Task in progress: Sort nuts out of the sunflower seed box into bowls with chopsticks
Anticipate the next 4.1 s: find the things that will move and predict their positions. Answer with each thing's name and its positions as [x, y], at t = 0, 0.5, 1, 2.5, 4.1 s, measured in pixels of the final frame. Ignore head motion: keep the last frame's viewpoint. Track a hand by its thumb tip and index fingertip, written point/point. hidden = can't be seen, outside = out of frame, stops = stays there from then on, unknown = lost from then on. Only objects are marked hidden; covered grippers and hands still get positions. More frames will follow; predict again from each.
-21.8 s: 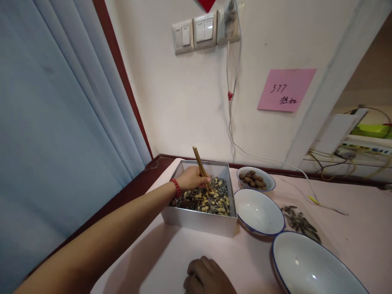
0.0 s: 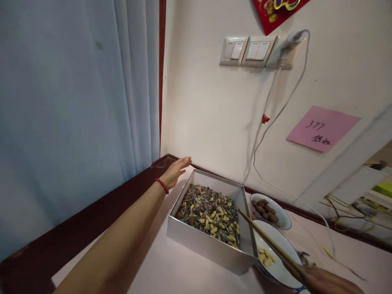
pair of wooden chopsticks: hidden hidden [257, 230] outside outside
left hand: [192, 157]/[194, 159] [196, 170]/[203, 175] stops

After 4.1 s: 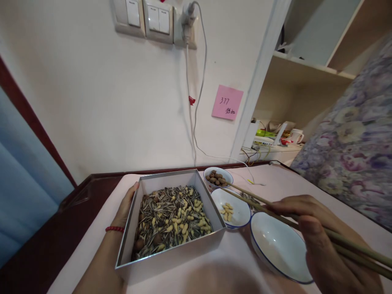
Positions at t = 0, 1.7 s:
pair of wooden chopsticks: [303, 224] [297, 217]
right hand: [295, 214]/[273, 210] [283, 205]/[267, 207]

